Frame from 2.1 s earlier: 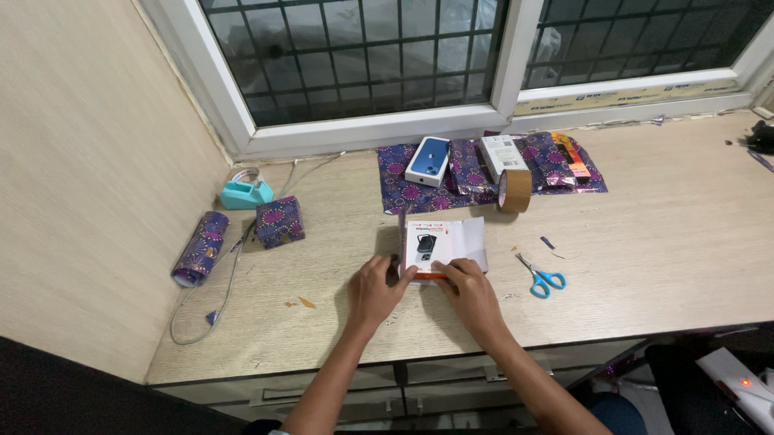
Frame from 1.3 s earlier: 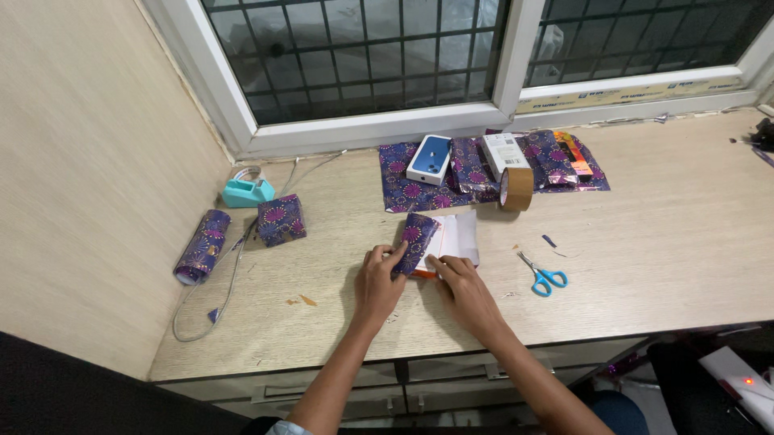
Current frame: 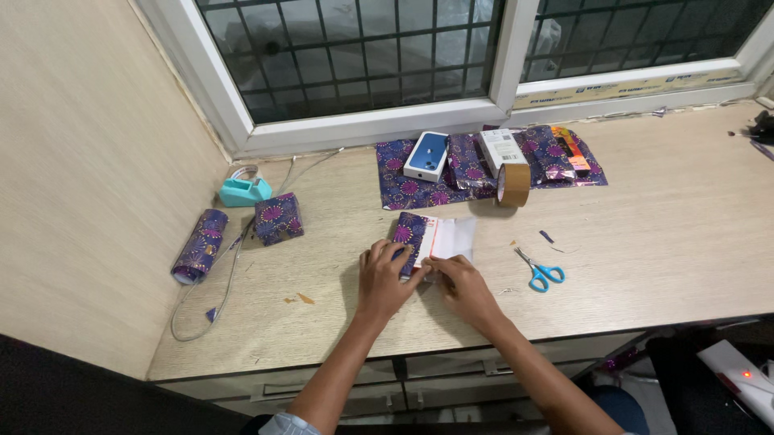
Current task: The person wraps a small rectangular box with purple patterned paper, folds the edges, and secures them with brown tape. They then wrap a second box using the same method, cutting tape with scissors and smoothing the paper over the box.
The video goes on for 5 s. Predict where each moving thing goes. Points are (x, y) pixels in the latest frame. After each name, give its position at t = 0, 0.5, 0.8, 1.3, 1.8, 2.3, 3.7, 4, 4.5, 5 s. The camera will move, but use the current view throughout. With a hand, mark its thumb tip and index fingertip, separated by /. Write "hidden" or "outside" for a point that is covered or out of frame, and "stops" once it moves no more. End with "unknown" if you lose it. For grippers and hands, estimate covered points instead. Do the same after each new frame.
left hand: (429, 270)/(410, 250) (414, 270)/(408, 245) (412, 271)/(411, 244) (417, 265)/(414, 243) (413, 265)/(417, 243) (410, 266)/(418, 243) (411, 266)/(378, 226) (416, 266)/(381, 228) (412, 268)/(402, 242) (413, 262)/(412, 248)
right hand: (443, 279)/(428, 261) (453, 262)/(449, 238) (455, 256)/(445, 234) (452, 256)/(448, 237) (452, 258)/(453, 235) (452, 257)/(445, 237) (451, 259)/(442, 241) (452, 259)/(445, 241) (451, 258)/(445, 242) (453, 255)/(452, 239)

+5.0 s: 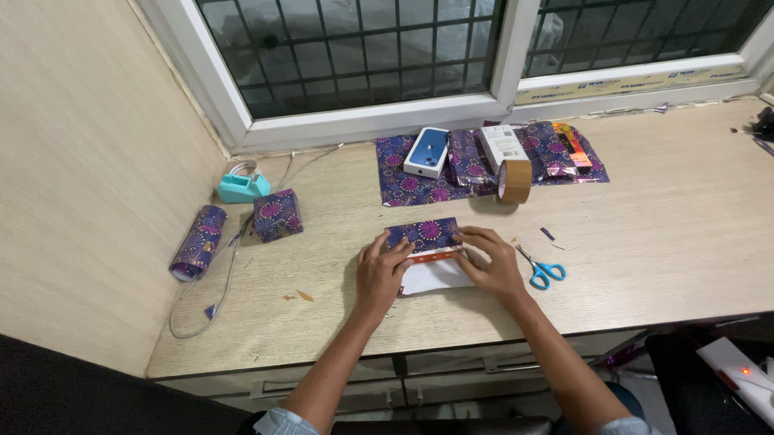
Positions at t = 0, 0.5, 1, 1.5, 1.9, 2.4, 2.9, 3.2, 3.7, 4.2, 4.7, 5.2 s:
left hand: (413, 262)/(412, 247) (416, 262)/(415, 248) (419, 264)/(411, 254) (414, 255)/(410, 242) (404, 253)/(407, 233) (405, 250)/(396, 219) (406, 247)/(396, 217) (405, 250)/(397, 223) (407, 267)/(409, 254) (413, 269)/(414, 260) (413, 269)/(414, 260) (415, 270)/(416, 245)
right hand: (454, 255)/(453, 238) (449, 281)/(448, 273) (450, 248)/(452, 241) (446, 237)/(443, 232) (438, 238)/(437, 228) (443, 242)/(433, 231) (405, 266)/(415, 236) (418, 267)/(432, 231) (406, 286)/(440, 227) (419, 270)/(439, 234) stops

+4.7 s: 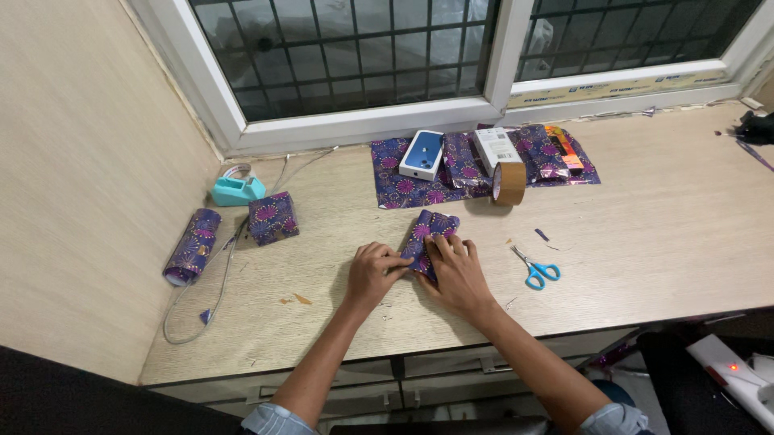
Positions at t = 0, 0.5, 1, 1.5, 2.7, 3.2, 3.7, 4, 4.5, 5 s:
purple patterned wrapping paper: (427, 242) (427, 238) (425, 239) (424, 240) (409, 266) (409, 273) stops
left hand: (408, 271)/(409, 262) (411, 272)/(411, 247) (406, 273)/(409, 254) (408, 274)/(408, 250) (386, 244)/(385, 239) (385, 234)/(385, 248) (391, 235)/(389, 249) (395, 237)/(388, 252) (378, 237)/(372, 256) (395, 246)/(379, 254)
right hand: (418, 275)/(432, 237) (419, 273)/(435, 240) (421, 275)/(433, 243) (422, 277)/(435, 243) (436, 298)/(421, 265) (434, 304)/(417, 272) stops

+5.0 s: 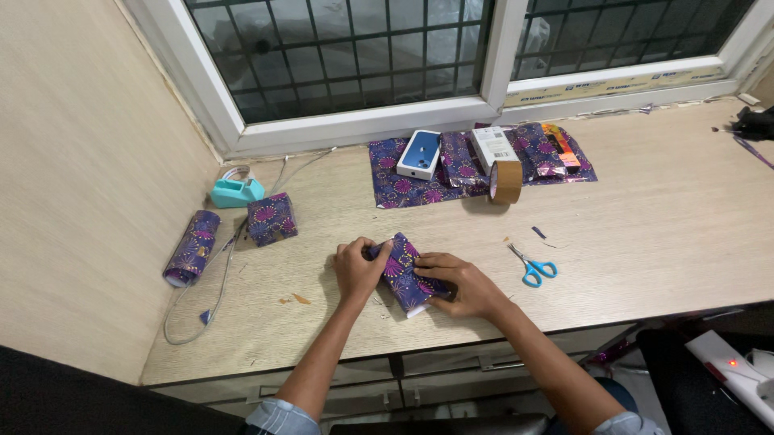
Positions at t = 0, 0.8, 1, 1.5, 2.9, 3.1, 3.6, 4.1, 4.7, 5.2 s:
purple patterned wrapping paper: (406, 273) (406, 272) (406, 272) (406, 273) (412, 261) (411, 262) (404, 252) (388, 242) stops
brown tape roll: (505, 181) (505, 181) (505, 181) (505, 181) (505, 181) (505, 181) (505, 181) (504, 175) (444, 243) (443, 250)
left hand: (393, 246)/(377, 253) (391, 246)/(377, 252) (391, 246)/(377, 251) (389, 246)/(378, 250) (418, 251)/(403, 247) (420, 256)/(402, 249) (407, 254)/(403, 241) (386, 245)/(388, 235) stops
right hand: (433, 304)/(416, 271) (430, 303)/(416, 271) (430, 302)/(415, 271) (431, 304)/(413, 272) (404, 310)/(414, 263) (407, 317)/(410, 268) (459, 237)/(482, 215) (470, 211)/(491, 192) (460, 256)/(469, 222) (459, 261)/(460, 227)

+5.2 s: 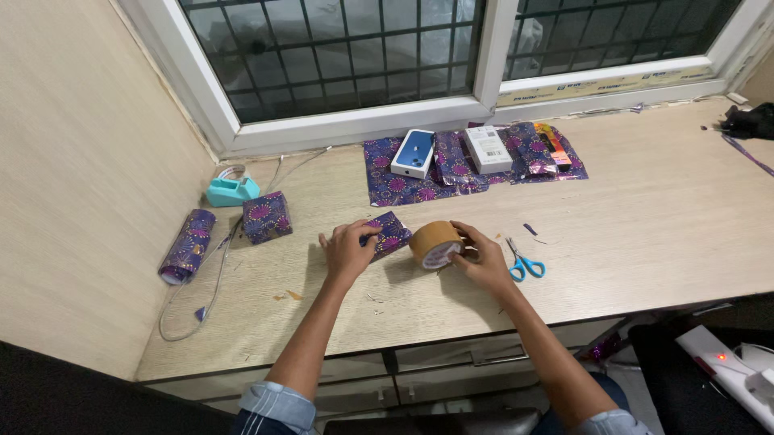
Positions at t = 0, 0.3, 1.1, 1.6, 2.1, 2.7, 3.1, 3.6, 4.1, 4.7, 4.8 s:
brown tape roll: (435, 245) (438, 244) (434, 247) (433, 250) (432, 250) (432, 248) (432, 254) (434, 255) (433, 258) stops
left hand: (376, 238)/(379, 234) (378, 237)/(380, 232) (435, 273)/(407, 235) (439, 280)/(415, 239) (437, 281)/(413, 237) (423, 277)/(410, 241) (432, 285)/(419, 238) (438, 285)/(423, 250) (419, 266)/(416, 258) (411, 259)/(408, 254) (412, 258)/(407, 254)
right hand: (451, 256)/(452, 222) (451, 253)/(452, 221) (454, 254)/(450, 223) (446, 263)/(441, 223) (453, 249)/(451, 234) (451, 252)/(451, 226) (451, 255)/(441, 226) (453, 256)/(440, 228) (451, 257)/(438, 231) stops

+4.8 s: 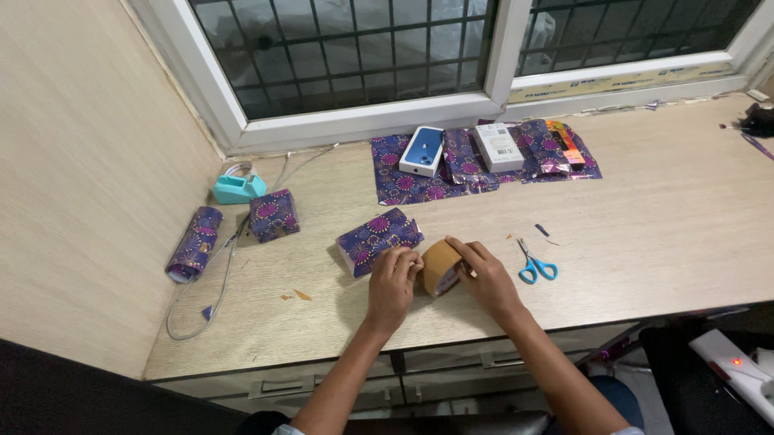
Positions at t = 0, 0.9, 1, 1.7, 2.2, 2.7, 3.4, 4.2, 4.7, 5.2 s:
blue-handled scissors: (532, 263) (532, 263) (532, 263) (532, 263) (532, 263) (532, 263) (532, 263) (534, 269) (526, 268) (503, 260)
left hand: (422, 263)/(418, 259) (427, 271)/(425, 263) (427, 274)/(425, 266) (426, 286)/(431, 279) (422, 267)/(412, 244) (417, 255)/(391, 210) (419, 241)/(392, 199) (429, 237)/(419, 193) (439, 243)/(437, 194) (439, 241)/(437, 192)
right hand: (457, 269)/(448, 237) (462, 264)/(450, 236) (461, 266)/(450, 235) (467, 260)/(459, 231) (462, 264)/(454, 240) (463, 261)/(455, 243) (468, 265)/(453, 253) (540, 281)/(551, 270) (528, 282)/(532, 268) (502, 275)/(497, 252)

